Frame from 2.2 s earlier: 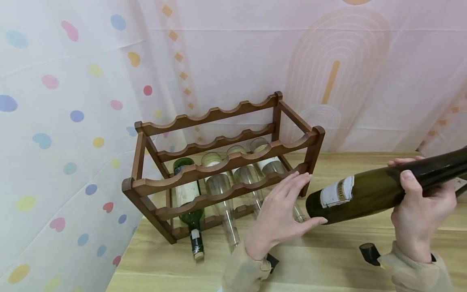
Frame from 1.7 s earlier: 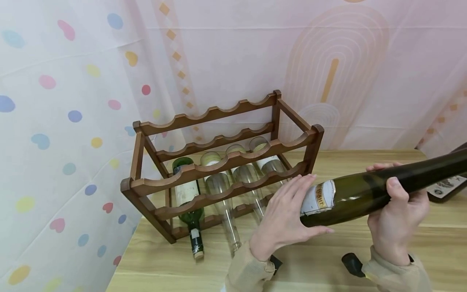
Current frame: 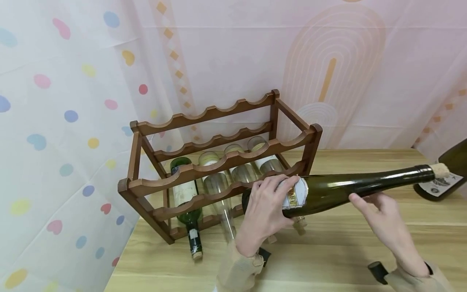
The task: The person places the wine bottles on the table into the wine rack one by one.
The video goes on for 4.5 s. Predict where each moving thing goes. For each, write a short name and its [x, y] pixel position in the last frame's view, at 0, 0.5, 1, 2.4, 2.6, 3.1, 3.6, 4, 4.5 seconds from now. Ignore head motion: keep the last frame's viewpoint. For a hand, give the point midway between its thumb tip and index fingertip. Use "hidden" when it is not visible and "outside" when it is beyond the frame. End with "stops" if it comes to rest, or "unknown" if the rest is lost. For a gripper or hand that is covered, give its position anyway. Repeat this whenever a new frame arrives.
tall olive wine bottle with white and gold label: [333, 191] [323, 190] [325, 198] [336, 200] [338, 198] [342, 195] [337, 191] [320, 182] [301, 174]
left hand: [285, 199] [276, 194] [279, 197] [241, 161] [222, 158] [215, 160] stops
right hand: [338, 195] [351, 190] [341, 192] [361, 212] [360, 210] [367, 215] [359, 215] [340, 212] [318, 206]

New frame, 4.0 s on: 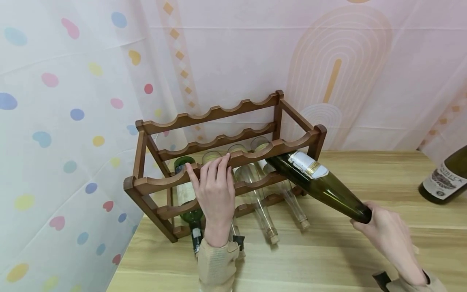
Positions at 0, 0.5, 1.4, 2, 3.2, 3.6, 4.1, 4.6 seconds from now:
tall olive wine bottle with white and gold label: [324, 183] [305, 175] [284, 156] [278, 147] stops
right hand: [344, 213] [322, 207] [289, 183] [283, 177] [287, 185] [285, 186] [284, 184] [284, 182]

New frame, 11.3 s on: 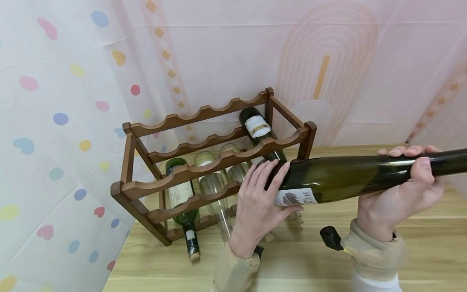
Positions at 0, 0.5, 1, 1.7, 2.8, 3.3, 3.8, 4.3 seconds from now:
tall olive wine bottle with illustrated white label: [345, 178] [336, 181] [312, 177] [305, 194] [304, 207] [303, 205] [305, 205] [289, 203]
left hand: [285, 187] [276, 185] [254, 182] [252, 189] [245, 192] [218, 170] [211, 167] [210, 167]
right hand: [407, 152] [385, 156] [349, 182] [330, 193] [331, 229] [329, 228] [327, 231] [307, 234]

